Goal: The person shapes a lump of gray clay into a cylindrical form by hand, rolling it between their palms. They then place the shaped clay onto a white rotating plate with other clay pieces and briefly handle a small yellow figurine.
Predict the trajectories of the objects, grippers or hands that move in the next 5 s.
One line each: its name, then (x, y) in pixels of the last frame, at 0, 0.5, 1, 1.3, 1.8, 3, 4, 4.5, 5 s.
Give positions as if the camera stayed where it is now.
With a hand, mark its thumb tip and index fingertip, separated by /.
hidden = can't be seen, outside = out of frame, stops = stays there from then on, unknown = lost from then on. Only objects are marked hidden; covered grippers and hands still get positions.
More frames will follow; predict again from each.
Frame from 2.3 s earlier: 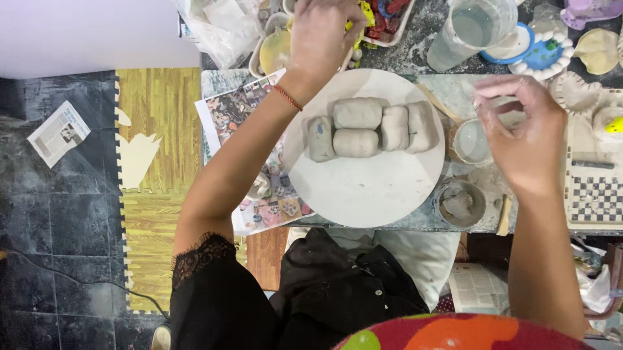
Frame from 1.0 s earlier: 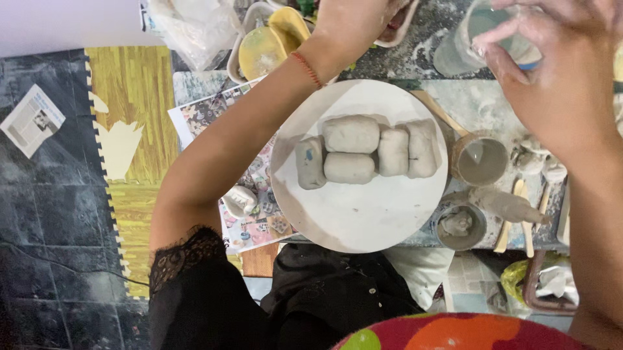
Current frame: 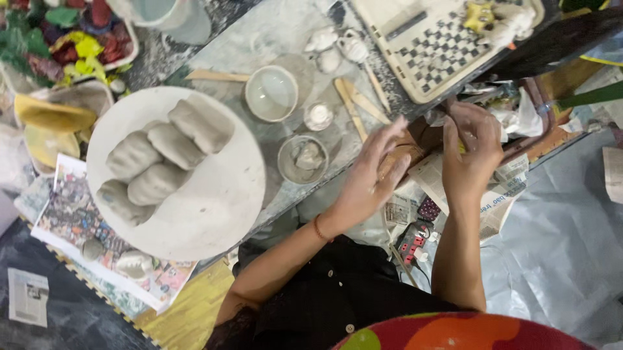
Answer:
pale clay animal figurine: (509, 22) (509, 22) (487, 40) (490, 46) (474, 57) (469, 67) hidden outside outside
small yellow bird figurine: outside outside outside outside outside outside outside outside (366, 153)
left hand: (407, 161)/(401, 119) (434, 126)/(426, 83) (429, 121)/(425, 85) (425, 122)/(420, 87) (413, 116)/(403, 81) (417, 99)/(415, 80) (427, 53)/(414, 12) (408, 91)/(417, 59) (351, 183)/(339, 144)
right hand: (448, 123)/(455, 113) (471, 53)/(538, 28) (445, 68)/(506, 26) (458, 58)/(503, 32) (517, 59)/(461, 37) (477, 68)/(471, 56) unknown

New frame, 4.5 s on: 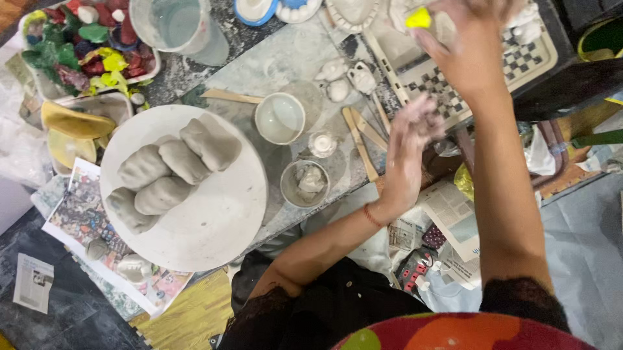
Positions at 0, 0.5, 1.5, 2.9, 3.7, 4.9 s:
small yellow bird figurine: (418, 18) (365, 192) (294, 203) (294, 197) stops
left hand: (412, 132)/(422, 101) (350, 219)/(341, 179) (280, 207)/(297, 195) (291, 204)/(299, 190) (290, 204)/(298, 189) (290, 204)/(293, 186)
right hand: (420, 38)/(432, 21) (357, 197)/(375, 176) (312, 213)/(312, 202) (307, 206)/(306, 199) (314, 204)/(317, 200) (315, 199)/(318, 194)

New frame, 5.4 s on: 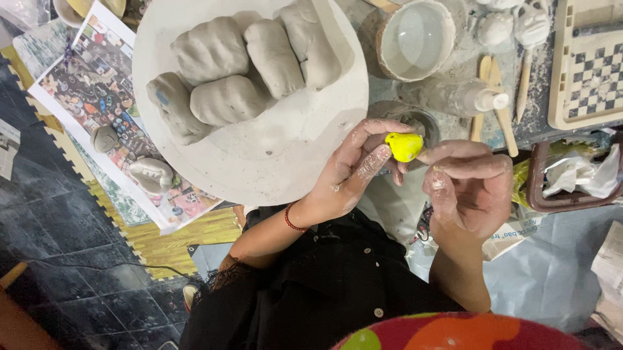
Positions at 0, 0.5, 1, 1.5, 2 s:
small yellow bird figurine: (404, 146) (399, 150) (392, 158) (376, 103) (378, 98)
left hand: (388, 152)/(406, 130) (388, 159)/(398, 136) (385, 173)/(385, 145) (371, 122)/(371, 98) (371, 116)/(372, 95)
right hand: (435, 173)/(453, 173) (467, 162)/(488, 168) (511, 139)/(537, 146) (440, 35)/(432, 22) (480, 50)/(476, 41)

